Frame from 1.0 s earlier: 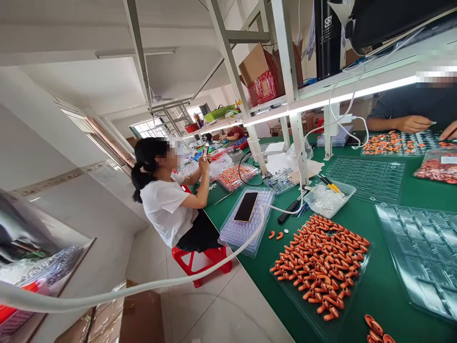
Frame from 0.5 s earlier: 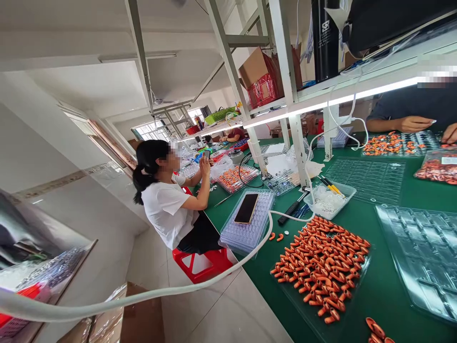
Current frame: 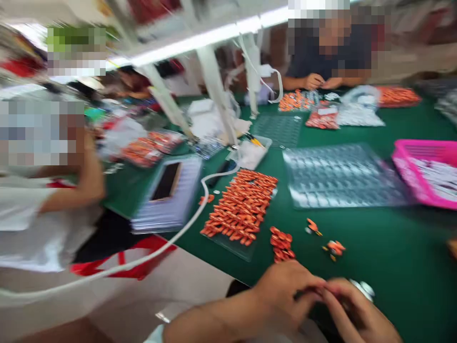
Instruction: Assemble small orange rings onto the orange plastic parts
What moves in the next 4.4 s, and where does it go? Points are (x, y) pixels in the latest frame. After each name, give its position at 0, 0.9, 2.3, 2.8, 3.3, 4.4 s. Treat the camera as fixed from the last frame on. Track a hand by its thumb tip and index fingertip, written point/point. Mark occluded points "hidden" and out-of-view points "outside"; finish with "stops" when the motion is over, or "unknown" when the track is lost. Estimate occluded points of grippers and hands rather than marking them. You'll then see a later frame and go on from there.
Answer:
left hand: (322, 301)/(327, 294) (329, 301)/(345, 301) (328, 303)/(342, 302) (333, 307)/(334, 305) (332, 314)/(336, 315) (327, 307)/(335, 312)
right hand: (319, 281)/(313, 284) (343, 303)/(341, 313) (337, 301)/(335, 308) (343, 307)/(339, 296) (342, 306)/(339, 295) (341, 312)/(336, 298)

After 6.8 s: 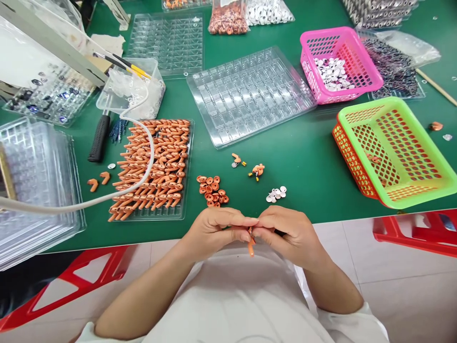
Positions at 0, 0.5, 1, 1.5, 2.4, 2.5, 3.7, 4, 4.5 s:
orange earbud shell with wired components: (251, 244) (255, 249) (256, 248) (257, 235) (261, 220) (261, 221) (265, 218) (270, 214) (266, 213)
left hand: (251, 238)/(261, 223) (252, 243)/(259, 231) (253, 245)/(254, 237) (254, 230)/(255, 225) (250, 219)/(257, 217) (250, 221)/(258, 218) (250, 216)/(256, 212) (252, 215)/(255, 209) (254, 217)/(258, 212)
right hand: (256, 230)/(252, 237) (256, 234)/(248, 239) (256, 235)/(249, 241) (256, 223)/(249, 232) (257, 227)/(250, 216) (257, 225)/(252, 218) (259, 218)/(264, 224) (262, 213)/(265, 219) (262, 216)/(265, 222)

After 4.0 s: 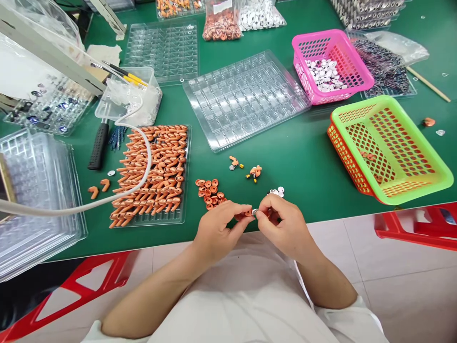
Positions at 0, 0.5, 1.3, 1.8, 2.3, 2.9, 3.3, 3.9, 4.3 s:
orange earbud shell with wired components: (268, 214) (264, 214) (265, 213) (265, 214) (259, 216) hidden hidden (265, 220) (266, 219)
small orange ring cap: (248, 213) (248, 214) (249, 213) (249, 214) (251, 217) (267, 226) (264, 227) (252, 220) (254, 219)
left hand: (251, 216)/(253, 210) (252, 218)/(256, 213) (253, 217)/(257, 210) (253, 217)/(255, 213) (255, 220)/(260, 215) (267, 230)/(271, 229) (264, 230)/(269, 227) (252, 224)/(262, 217) (254, 223)/(263, 217)
right hand: (260, 214)/(263, 219) (260, 217)/(264, 223) (262, 217)/(266, 222) (260, 217)/(264, 223) (259, 216)/(264, 222) (270, 224)/(270, 224) (267, 224)/(269, 224) (260, 221)/(266, 230) (262, 221)/(268, 228)

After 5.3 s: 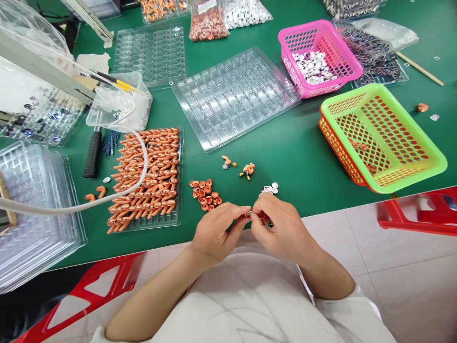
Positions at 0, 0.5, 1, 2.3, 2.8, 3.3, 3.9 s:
orange earbud shell with wired components: (260, 216) (260, 213) (259, 213) (258, 217) (251, 219) stops
right hand: (257, 217)/(261, 224) (257, 214)/(262, 222) (257, 213)/(260, 220) (252, 215)/(256, 220) (251, 211)/(249, 207) (251, 208)/(250, 206) (251, 207)/(251, 206)

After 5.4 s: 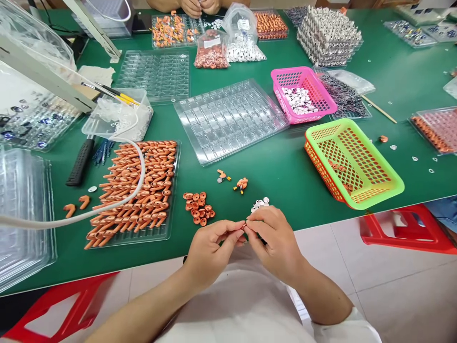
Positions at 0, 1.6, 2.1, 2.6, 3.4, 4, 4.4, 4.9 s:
orange earbud shell with wired components: (243, 235) hidden hidden (265, 224) (232, 232) (240, 222) (237, 225) hidden

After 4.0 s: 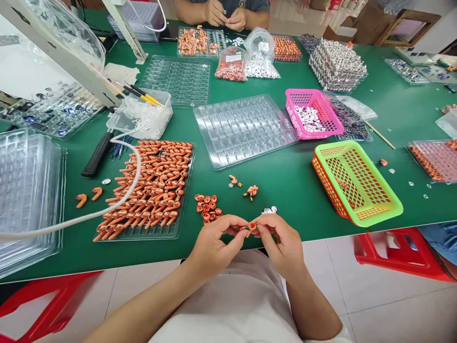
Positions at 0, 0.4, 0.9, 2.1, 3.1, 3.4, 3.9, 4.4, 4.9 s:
left hand: (245, 230)/(250, 228) (254, 234)/(259, 228) (252, 233)/(258, 234) (262, 227)/(262, 219) (259, 222)/(261, 217) (258, 224)/(262, 215) (253, 224)/(264, 216) (254, 229)/(264, 224) (251, 226)/(261, 222)

